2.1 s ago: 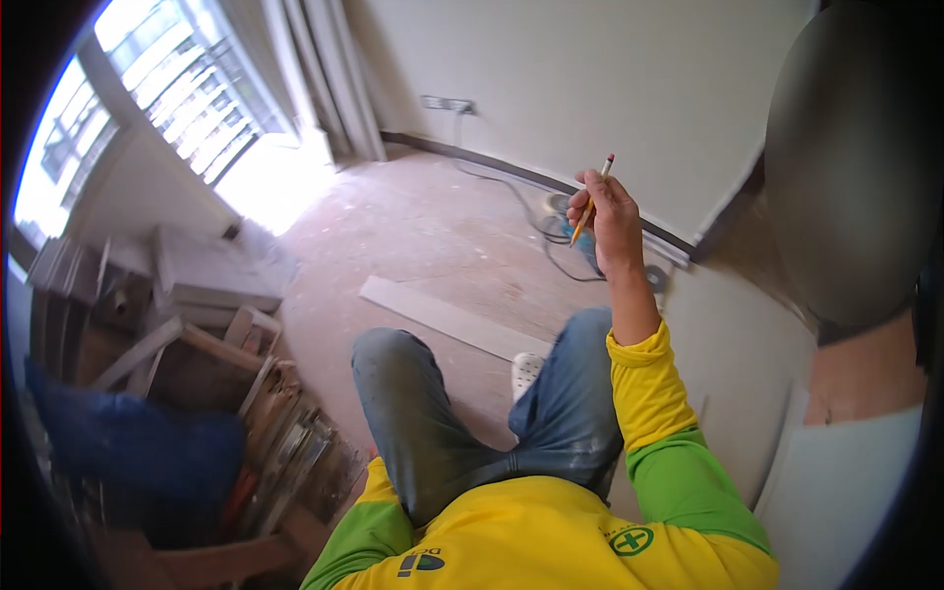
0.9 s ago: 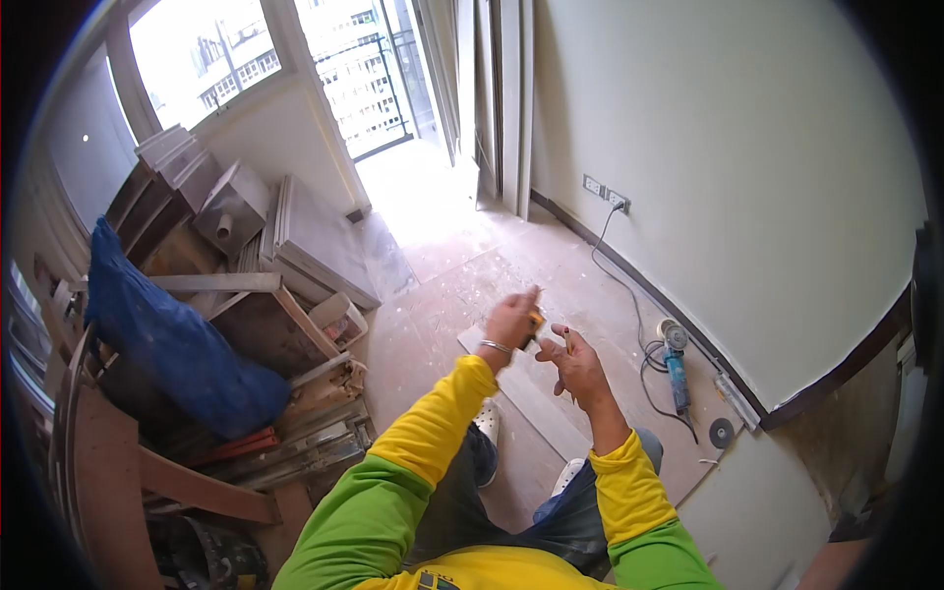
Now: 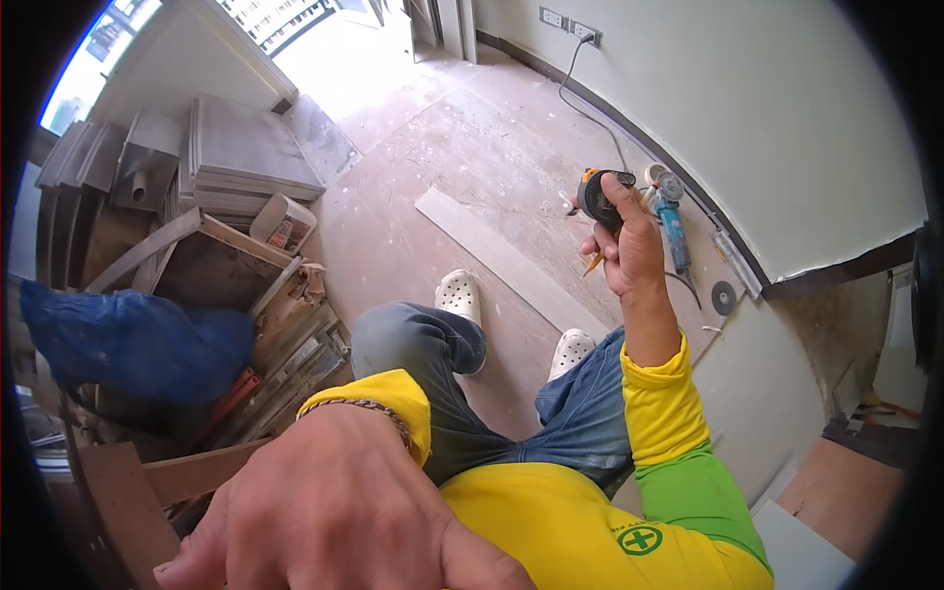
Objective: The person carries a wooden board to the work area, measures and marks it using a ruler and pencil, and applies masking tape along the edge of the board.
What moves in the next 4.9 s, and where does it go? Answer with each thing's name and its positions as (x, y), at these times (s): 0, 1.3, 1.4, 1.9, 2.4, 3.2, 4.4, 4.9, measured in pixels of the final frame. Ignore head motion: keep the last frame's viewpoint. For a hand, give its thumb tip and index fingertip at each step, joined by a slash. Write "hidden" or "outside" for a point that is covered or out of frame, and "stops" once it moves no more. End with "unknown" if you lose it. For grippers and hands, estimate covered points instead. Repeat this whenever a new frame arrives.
yellow pencil: (605, 252) (597, 251) (595, 253) (599, 256) (594, 256) (587, 256) (704, 235) (689, 234)
black and orange tape measure: (602, 195) (590, 197) (588, 198) (599, 199) (584, 200) (584, 205) hidden hidden
right hand: (612, 179)/(601, 184) (598, 178)/(590, 186) (598, 179)/(590, 186) (605, 181)/(598, 189) (584, 185)/(575, 186) (586, 189)/(581, 194) (726, 182)/(714, 185) (705, 178)/(696, 194)

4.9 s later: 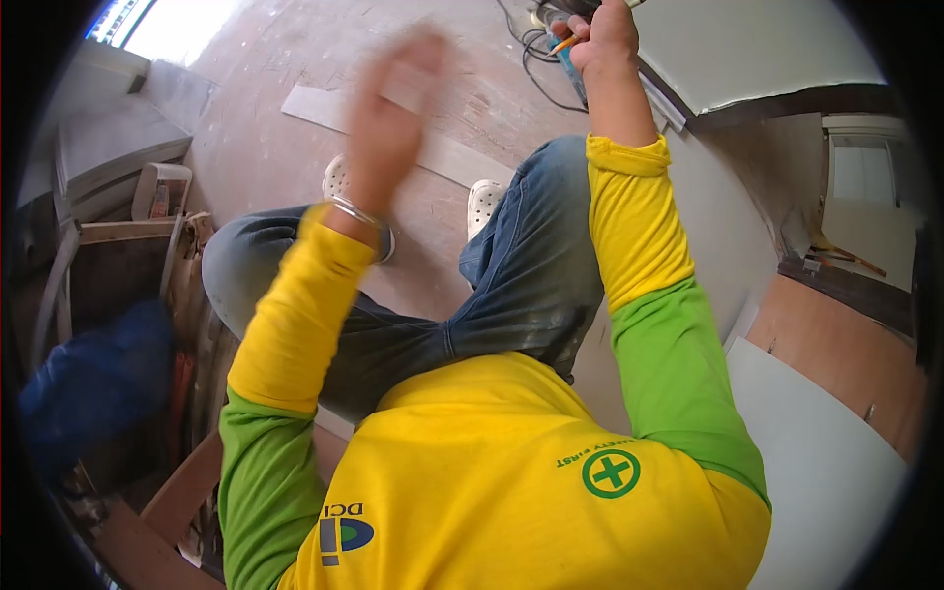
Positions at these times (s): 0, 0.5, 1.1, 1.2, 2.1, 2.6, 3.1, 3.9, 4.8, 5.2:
yellow pencil: (584, 32) (608, 52) (601, 163) (594, 153) hidden hidden hidden hidden hidden (594, 146)
black and orange tape measure: hidden (606, 18) (586, 157) (580, 146) (573, 134) stops
roll of masking tape: (543, 15) (543, 15) (543, 15) (543, 15) (543, 15) (543, 15) (465, 7) outside (387, 17) outside
left hand: (432, 78)/(442, 49) (571, 349)/(597, 319) (465, 186)/(494, 114) (437, 122)/(483, 47) (372, 71)/(398, 28) (340, 63)/(362, 38) (387, 75)/(413, 41) outside outside outside
right hand: outside (618, 3)/(602, 8) (581, 138)/(589, 155) (574, 128)/(588, 141) (535, 58)/(542, 60) (514, 24)/(529, 22) outside outside outside (379, 34)/(385, 17)

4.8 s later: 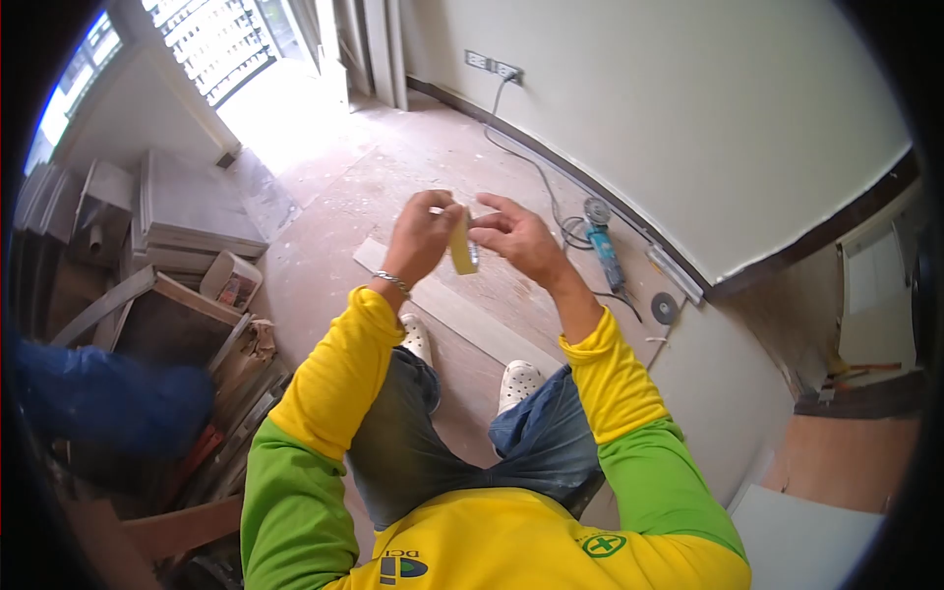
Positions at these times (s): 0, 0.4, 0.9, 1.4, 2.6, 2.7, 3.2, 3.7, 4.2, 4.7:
roll of masking tape: (463, 242) (457, 221) (464, 220) (453, 234) (469, 233) (456, 230) (481, 287) (448, 282) (447, 282) hidden
left hand: (455, 206)/(450, 204) (440, 199)/(438, 202) (438, 204)/(429, 193) (430, 204)/(428, 206) (430, 199)/(429, 200) (420, 197)/(419, 199) (358, 246)/(356, 247) (363, 232)/(360, 233) stops
right hand: (478, 231)/(480, 201) (456, 255)/(460, 236) (463, 250)/(470, 233) (458, 252)/(462, 233) (470, 247)/(470, 232) (457, 246)/(457, 226) (473, 298)/(473, 289) (449, 294)/(452, 284) (447, 291)/(453, 284) unknown

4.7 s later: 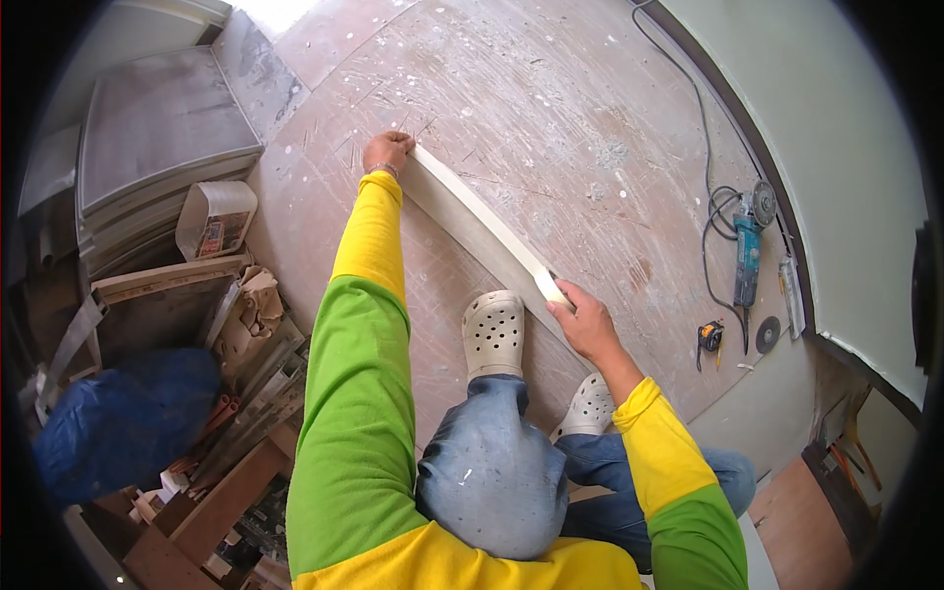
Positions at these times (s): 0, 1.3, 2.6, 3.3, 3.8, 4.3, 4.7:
roll of masking tape: hidden (559, 294) (691, 420) (660, 421) (658, 408) (652, 388) hidden
left hand: (412, 140)/(406, 138) (418, 143)/(414, 146) (420, 150)/(410, 146) (424, 170)/(413, 155) (428, 384)/(423, 360) (399, 421)/(390, 401) (397, 425)/(386, 405)

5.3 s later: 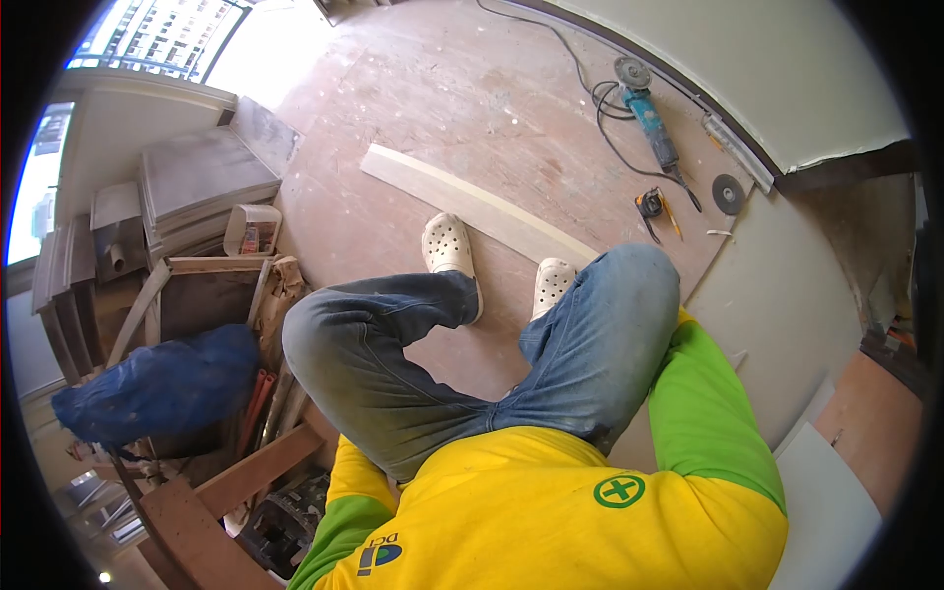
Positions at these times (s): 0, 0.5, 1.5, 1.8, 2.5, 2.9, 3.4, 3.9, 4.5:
roll of masking tape: hidden hidden (623, 295) (622, 291) (618, 283) (621, 292) (641, 293) (743, 370) (747, 381)
left hand: (356, 335)/(348, 325) (409, 236)/(399, 210) (484, 232)/(502, 199) (480, 231)/(502, 201) (555, 226)/(570, 203) (569, 275)/(581, 243) stops
right hand: (611, 264)/(617, 267) (617, 257)/(622, 259) (615, 265)/(624, 271) (612, 265)/(622, 271) (618, 264)/(618, 267) (618, 266)/(620, 268) (636, 277)/(635, 282) (740, 367)/(742, 361) (745, 366)/(747, 369)

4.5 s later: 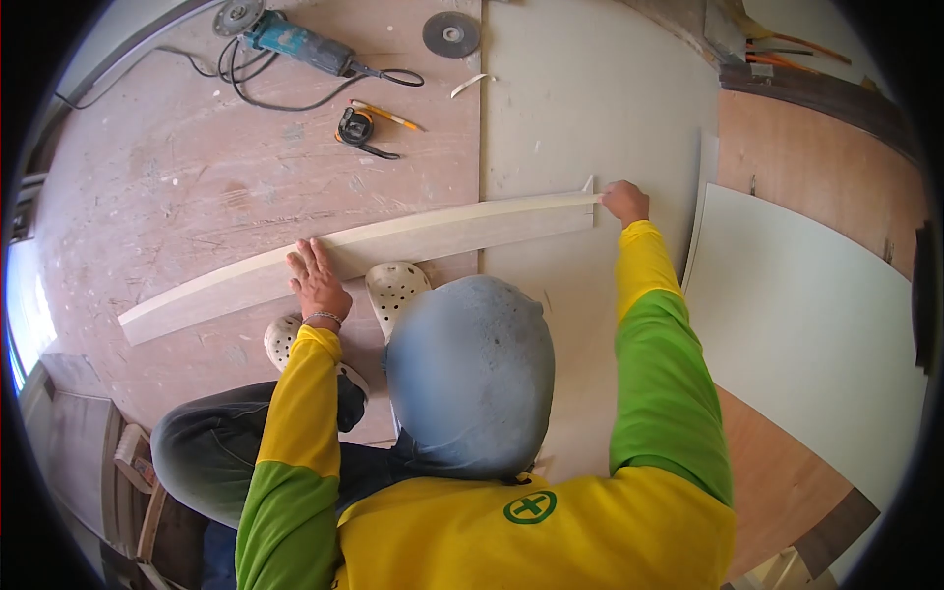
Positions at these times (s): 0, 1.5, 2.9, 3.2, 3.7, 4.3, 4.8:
roll of masking tape: (615, 208) hidden (600, 218) (597, 219) (597, 220) (608, 220) (610, 218)

